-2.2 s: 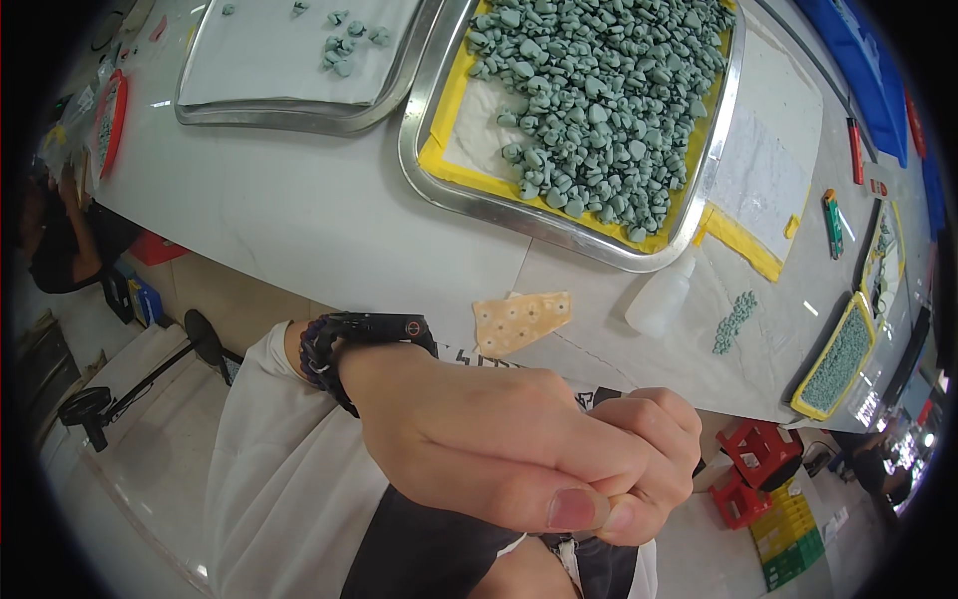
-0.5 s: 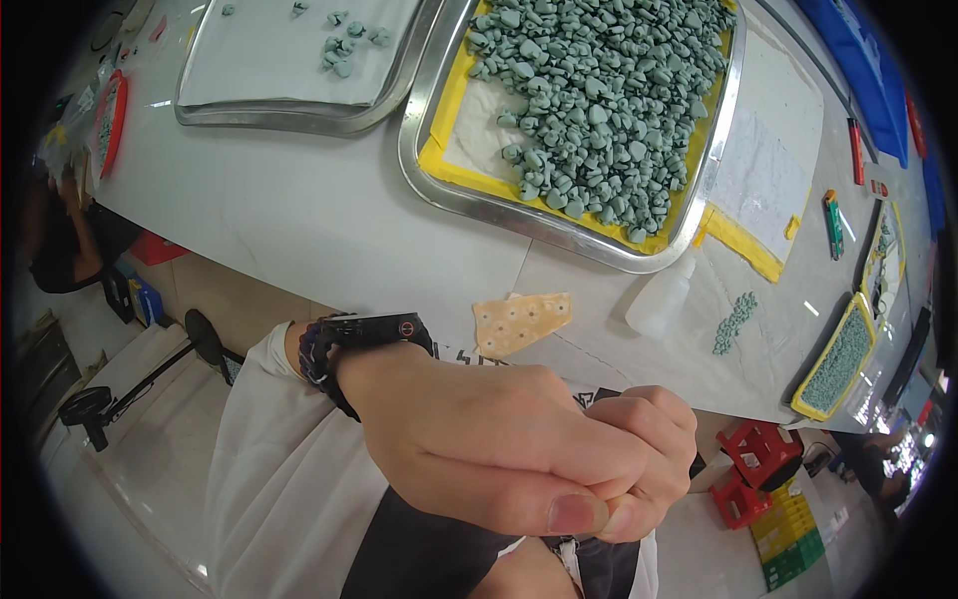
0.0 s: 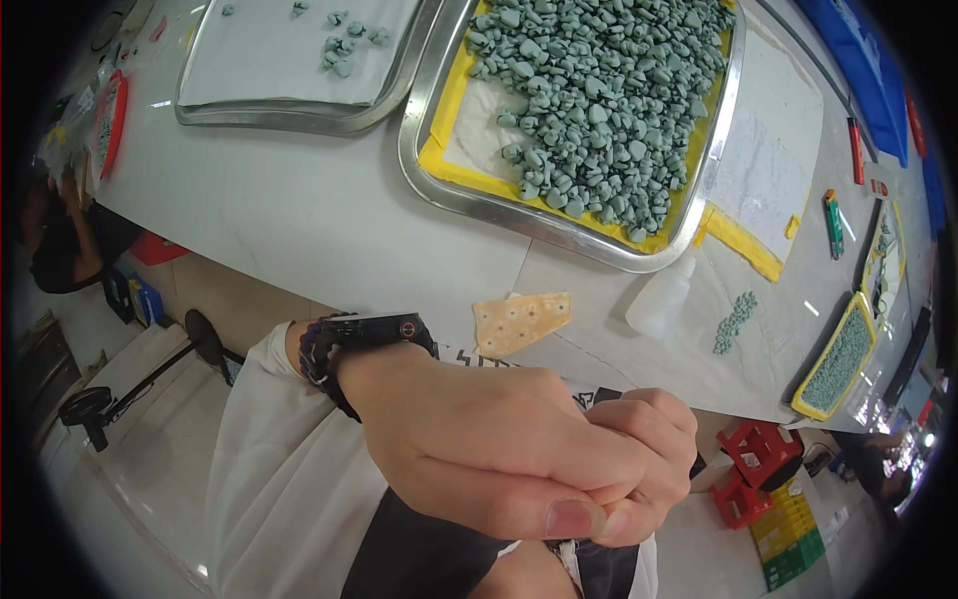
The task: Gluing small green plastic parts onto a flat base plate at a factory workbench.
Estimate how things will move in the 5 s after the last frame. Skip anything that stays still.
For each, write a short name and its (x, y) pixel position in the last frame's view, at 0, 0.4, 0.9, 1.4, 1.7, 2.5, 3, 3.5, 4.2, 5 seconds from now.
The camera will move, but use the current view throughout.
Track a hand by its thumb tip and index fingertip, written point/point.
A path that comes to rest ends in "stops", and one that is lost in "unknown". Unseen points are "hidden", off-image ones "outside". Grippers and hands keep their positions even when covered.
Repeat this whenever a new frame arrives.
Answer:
left hand: (585, 527)/(536, 511) (580, 523)/(532, 512) (588, 531)/(538, 514) (582, 478)/(593, 432) (561, 456)/(589, 417) (594, 518)/(594, 474) (603, 531)/(598, 483) (603, 535)/(579, 481) (610, 525)/(609, 494) (591, 526)/(602, 512)

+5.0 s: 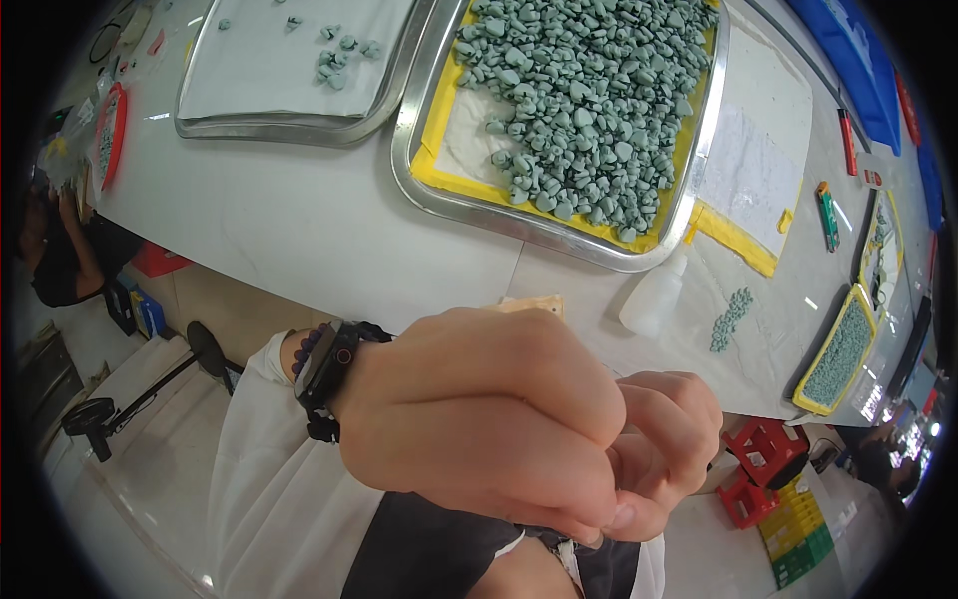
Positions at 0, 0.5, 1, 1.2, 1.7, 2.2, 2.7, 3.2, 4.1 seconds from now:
left hand: (576, 520)/(580, 504) (555, 530)/(567, 515) (583, 524)/(589, 511) (575, 527)/(580, 514) (574, 501)/(573, 491) (597, 478)/(603, 460) (592, 503)/(595, 486) (594, 507)/(611, 500) (590, 514)/(606, 494)
right hand: (585, 411)/(588, 500) (579, 412)/(573, 496) (590, 403)/(574, 490) (593, 403)/(573, 491) (592, 418)/(561, 516) (593, 416)/(578, 491) (597, 422)/(582, 514) (600, 393)/(589, 483) (608, 385)/(541, 492)

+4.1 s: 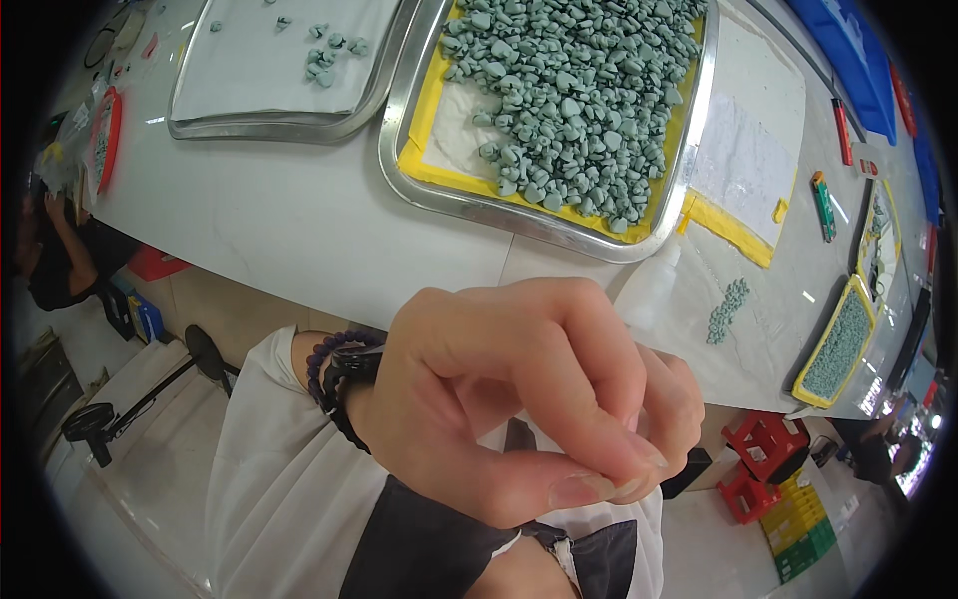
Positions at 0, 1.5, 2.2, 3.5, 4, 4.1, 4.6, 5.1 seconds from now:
left hand: (590, 508)/(606, 486) (579, 501)/(581, 483) (579, 500)/(586, 477) (562, 517)/(589, 491) (580, 515)/(585, 483) (578, 507)/(580, 476) (587, 491)/(598, 466) (572, 510)/(592, 485)
right hand: (606, 375)/(537, 484) (595, 404)/(562, 452) (607, 393)/(549, 457) (594, 397)/(566, 470) (592, 405)/(559, 467) (596, 405)/(554, 461) (607, 395)/(573, 457) (601, 396)/(556, 475)

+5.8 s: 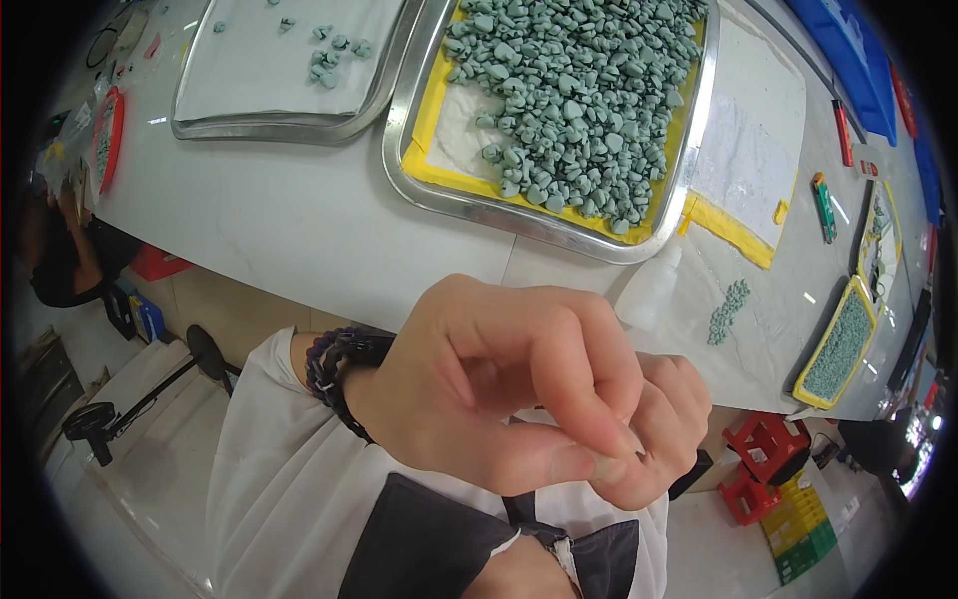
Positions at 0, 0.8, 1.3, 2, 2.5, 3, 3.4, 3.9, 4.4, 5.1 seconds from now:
white glue bottle with yellow nozzle: (650, 288) (650, 288) (639, 279) (721, 392) (776, 439) (721, 408) (733, 394) (724, 400) (724, 407) (754, 371)
small green plastic part: hidden hidden hidden hidden (580, 284) (585, 303) (585, 312) (587, 313) (588, 309) (582, 305)
left hand: (573, 477)/(575, 457) (529, 311)/(529, 301) (362, 116)/(350, 90) (470, 167)/(490, 140) (549, 306)/(592, 280) (548, 311)/(598, 275) (550, 332)/(596, 289) (551, 333)/(597, 291) (550, 332)/(594, 287) (554, 328)/(590, 284)
right hand: (606, 401)/(541, 452) (604, 390)/(642, 360) (615, 328)/(667, 259) (630, 388)/(706, 348) (716, 531)/(704, 405) (690, 539)/(650, 397) (707, 506)/(637, 384) (697, 512)/(638, 382) (713, 493)/(640, 384) (705, 374)/(711, 327)

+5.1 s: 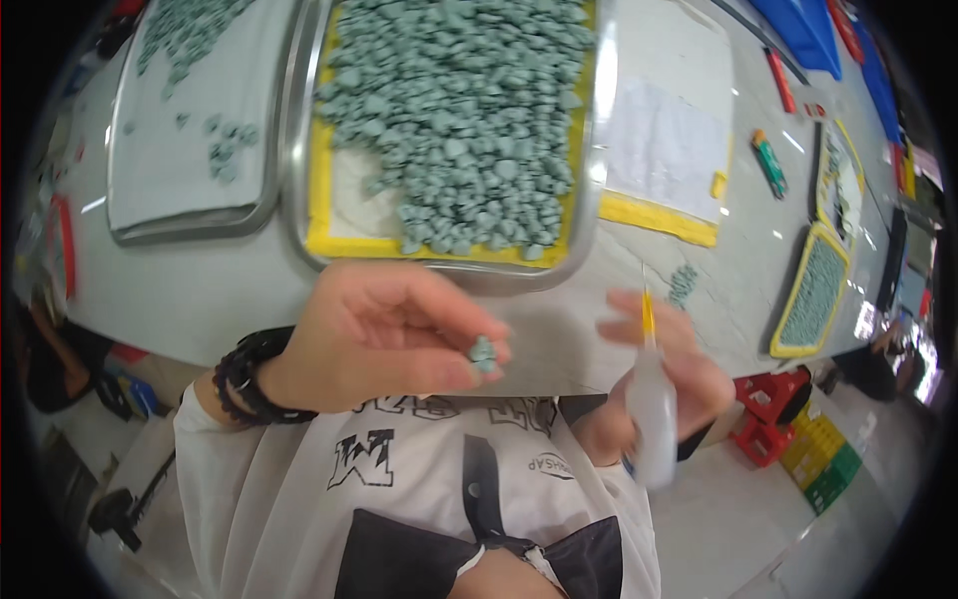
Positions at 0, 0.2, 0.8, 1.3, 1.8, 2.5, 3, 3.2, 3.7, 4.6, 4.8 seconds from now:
white glue bottle with yellow nozzle: (651, 407) (596, 292) (599, 256) stops
small green plastic part: (482, 353) (485, 416) (487, 400) (492, 390) (482, 378) (483, 360) (480, 354) (484, 352) (500, 353) stops
left hand: (461, 380)/(486, 332) (465, 434)/(485, 406) (473, 421)/(495, 390) (477, 413)/(500, 372) (463, 397)/(495, 356) (472, 372)/(483, 329) (467, 365)/(483, 325) (460, 371)/(495, 330) (480, 367)/(502, 321) (469, 383)/(505, 341) (472, 370)/(503, 335)
right hand: (620, 396)/(624, 343) (607, 272)/(604, 259) (703, 302)/(714, 297) (692, 295)/(703, 290) (690, 281)/(697, 275) (709, 287)/(719, 277) (714, 242)/(723, 240) (716, 242)/(724, 240) (705, 327)/(730, 324) (530, 384)/(532, 362) (531, 377)/(530, 350)

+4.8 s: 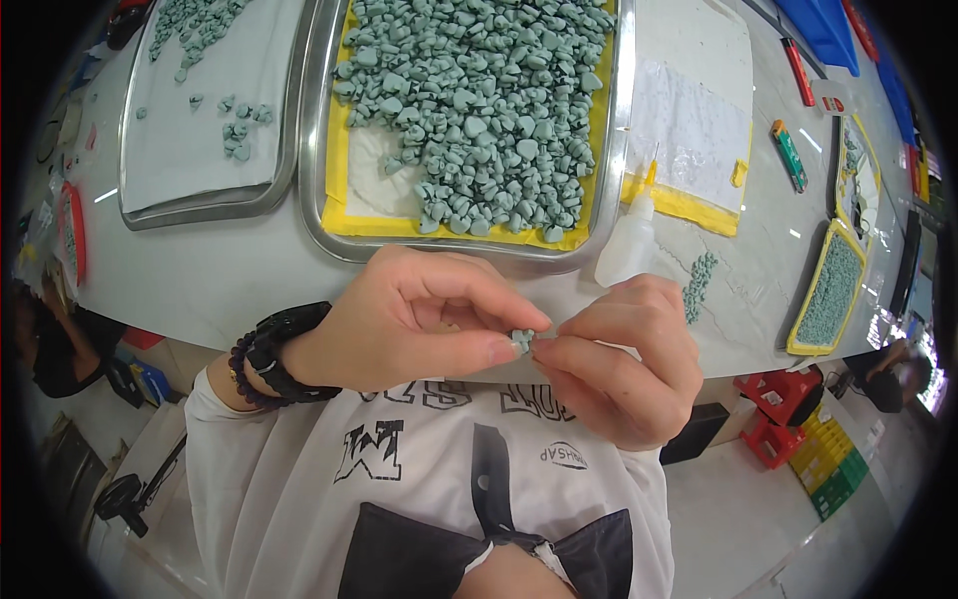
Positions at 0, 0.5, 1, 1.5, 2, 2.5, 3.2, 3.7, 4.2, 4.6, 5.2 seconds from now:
white glue bottle with yellow nozzle: (629, 241) (629, 241) (629, 241) (629, 241) (629, 241) (629, 241) (629, 241) (638, 267) (682, 456) (745, 371) (730, 326)
small green plastic part: (521, 341) (516, 330) (515, 326) (517, 318) (521, 337) (519, 376) hidden hidden hidden hidden hidden
small green plastic part: hidden hidden hidden hidden hidden hidden hidden hidden (454, 295) (468, 300) (452, 266)
left hand: (497, 357)/(531, 321) (486, 344)/(522, 313) (485, 328)/(512, 312) (480, 330)/(521, 299) (486, 348)/(519, 324) (476, 372)/(514, 344) (384, 200)/(395, 172) (371, 191)/(382, 179) (429, 302)/(463, 276) (444, 307)/(484, 281) (426, 282)/(462, 243)
right hand: (557, 366)/(559, 338) (532, 337)/(550, 328) (536, 323)/(546, 317) (527, 331)/(548, 315) (528, 339)/(542, 336) (550, 381)/(565, 377) (583, 290)/(631, 214) (604, 297)/(664, 226) (587, 447)/(694, 386) (675, 394)/(744, 297) (720, 401)/(725, 259)

